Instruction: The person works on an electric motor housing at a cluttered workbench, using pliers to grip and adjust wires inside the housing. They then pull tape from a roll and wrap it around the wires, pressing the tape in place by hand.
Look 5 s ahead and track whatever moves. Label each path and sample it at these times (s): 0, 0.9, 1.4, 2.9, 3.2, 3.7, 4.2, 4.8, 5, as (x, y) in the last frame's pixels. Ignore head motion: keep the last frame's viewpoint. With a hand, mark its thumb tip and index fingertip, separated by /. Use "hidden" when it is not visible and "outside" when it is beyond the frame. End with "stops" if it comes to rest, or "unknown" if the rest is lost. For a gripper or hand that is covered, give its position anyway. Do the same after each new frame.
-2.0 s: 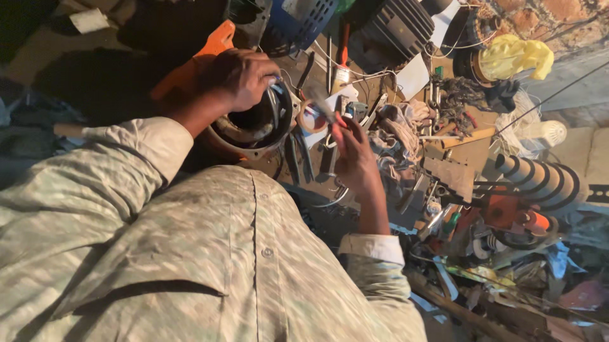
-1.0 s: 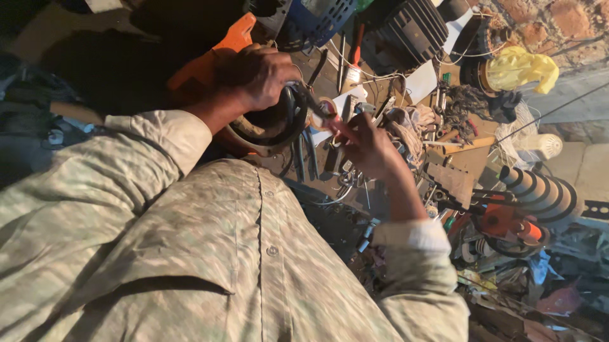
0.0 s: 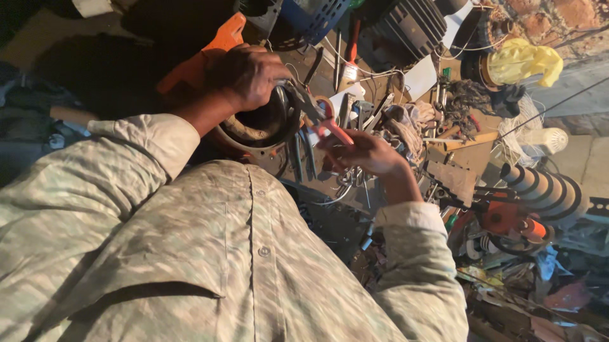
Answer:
red-handled pliers: (320, 120) (328, 106) (328, 109) (332, 104) (328, 110) (324, 122) (327, 107) (327, 111) (319, 123)
left hand: (281, 79)/(292, 76) (288, 75)/(292, 74) (284, 76)/(290, 75) (284, 75)/(286, 74) (283, 75)/(287, 73) (291, 70)/(295, 64) (289, 72)/(294, 65) (287, 76)/(288, 74) (280, 77)/(288, 78)
right hand: (344, 162)/(330, 138) (352, 132)/(344, 105) (345, 130)/(341, 113) (350, 124)/(344, 106) (349, 134)/(346, 116) (343, 171)/(323, 145) (343, 127)/(338, 106) (348, 138)/(329, 119) (340, 163)/(336, 153)

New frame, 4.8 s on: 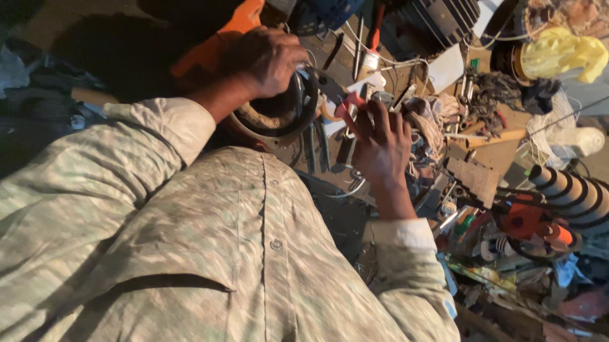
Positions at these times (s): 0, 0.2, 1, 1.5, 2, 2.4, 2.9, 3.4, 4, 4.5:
red-handled pliers: (344, 102) (335, 114) (347, 104) (344, 102) (330, 122) (332, 115) (328, 123) (349, 103) (351, 104) (350, 99)
left hand: (304, 63)/(306, 61) (297, 64)/(305, 66) (303, 65)/(305, 60) (302, 66)/(304, 63) (295, 71)/(305, 71) (297, 71)/(304, 69) (310, 68)/(312, 64) stops
right hand: (365, 130)/(346, 110) (355, 156)/(351, 146) (361, 134)/(351, 114) (355, 119)/(353, 104) (349, 166)/(335, 139) (344, 152)/(358, 115) (352, 169)/(336, 152) (365, 133)/(351, 111) (365, 132)/(364, 108) (362, 123)/(361, 100)

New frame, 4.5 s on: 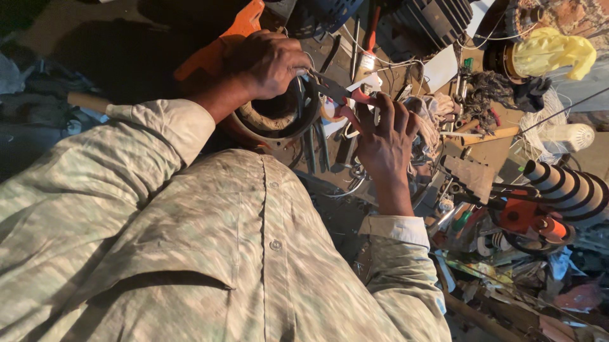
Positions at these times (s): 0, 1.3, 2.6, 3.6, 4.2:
red-handled pliers: (348, 100) (354, 136) (329, 96) (351, 90) (348, 96)
left hand: (309, 71)/(312, 67) (305, 67)/(300, 62) (312, 65)/(310, 59) (309, 62)/(311, 56) (307, 63)/(310, 62)
right hand: (361, 123)/(359, 100) (329, 160)/(338, 141) (328, 133)/(324, 102) (367, 113)/(359, 92) (364, 122)/(361, 103)

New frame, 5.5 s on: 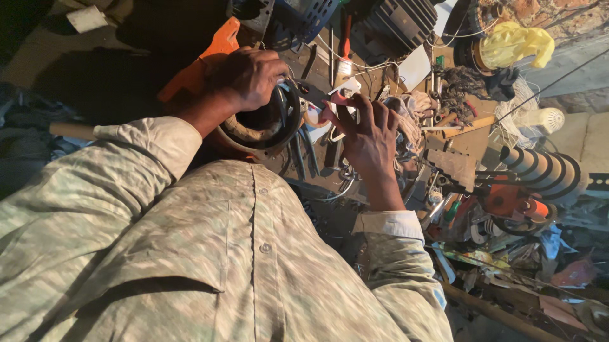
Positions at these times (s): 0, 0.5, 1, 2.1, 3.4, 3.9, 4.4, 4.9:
red-handled pliers: (329, 103) (308, 132) (359, 163) (375, 159) stops
long white insulating strip: (334, 135) (334, 135) (334, 135) (282, 68) (344, 101) (319, 92) (322, 88) (318, 86)
left hand: (284, 78)/(285, 74) (273, 77)/(276, 73) (250, 70)/(253, 53) (241, 133)/(229, 116) (259, 120)/(254, 117) (244, 117)/(240, 115) (256, 115)/(254, 111) (256, 115)/(256, 109)
right hand: (345, 124)/(336, 103) (325, 167)/(311, 152) (343, 179)/(351, 172) (262, 71)/(261, 59) (281, 142)/(292, 125) (327, 176)/(335, 164) (340, 162)/(350, 148) (334, 164)/(344, 151)

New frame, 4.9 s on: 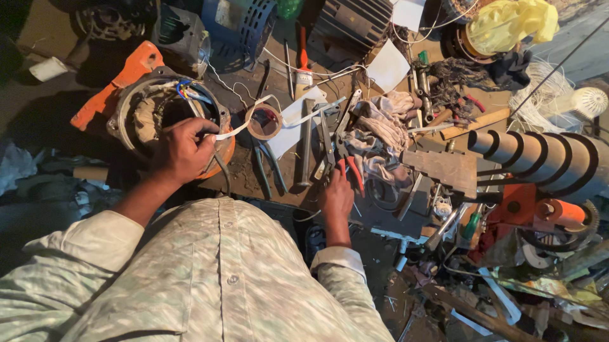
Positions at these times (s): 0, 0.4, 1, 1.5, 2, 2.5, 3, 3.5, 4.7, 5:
long white insulating strip: (269, 99) (282, 109) (284, 118) (293, 131) (298, 137) (296, 139) (249, 125) (168, 109) stops
large metal scissors: (328, 152) (328, 164) (296, 176) (272, 159) (278, 156) (276, 157) (301, 151) (310, 143) (283, 154) (283, 154)
short white insulating piece: hidden hidden hidden hidden hidden hidden hidden (202, 148) (210, 158) (209, 159)
left hand: (213, 136)/(213, 130) (218, 117)/(218, 120) (243, 100)/(246, 104) (258, 121)/(260, 126) (265, 117)/(269, 122) (264, 126)/(272, 127) (239, 121)/(248, 123) (198, 139)/(202, 136) (202, 162)/(209, 146) (202, 163)/(207, 149)
right hand: (325, 182)/(334, 168) (322, 187)/(333, 190) (327, 221)/(300, 217) (287, 191)/(266, 184) (287, 191)/(274, 185) (292, 194)/(272, 179) (295, 172)/(302, 171) (306, 158)/(323, 152) (215, 166)/(218, 154) (215, 167)/(218, 156)

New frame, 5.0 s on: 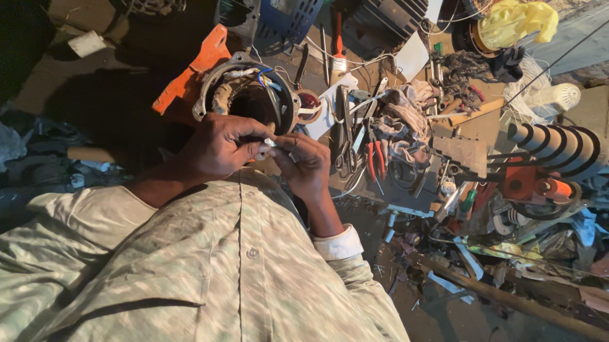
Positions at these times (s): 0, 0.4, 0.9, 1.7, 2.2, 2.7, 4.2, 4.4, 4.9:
short white insulating piece: (269, 143) (268, 146) (269, 144) (297, 105) (298, 82) (297, 81) (283, 74) (285, 78) (282, 82)
left hand: (265, 147)/(271, 134) (266, 149)/(266, 141) (265, 144)/(265, 138) (269, 72)/(266, 61) (274, 76)/(273, 72) (276, 78)/(274, 74) (278, 76)/(278, 71) (285, 79)/(279, 71) (278, 79)/(282, 74)
right hand: (270, 150)/(276, 140) (272, 151)/(273, 145) (269, 151)/(272, 140) (298, 112)/(300, 106) (301, 86)/(298, 77) (299, 81)/(297, 76) (284, 67)/(285, 74) (285, 64)/(285, 72) (287, 84)/(288, 77)

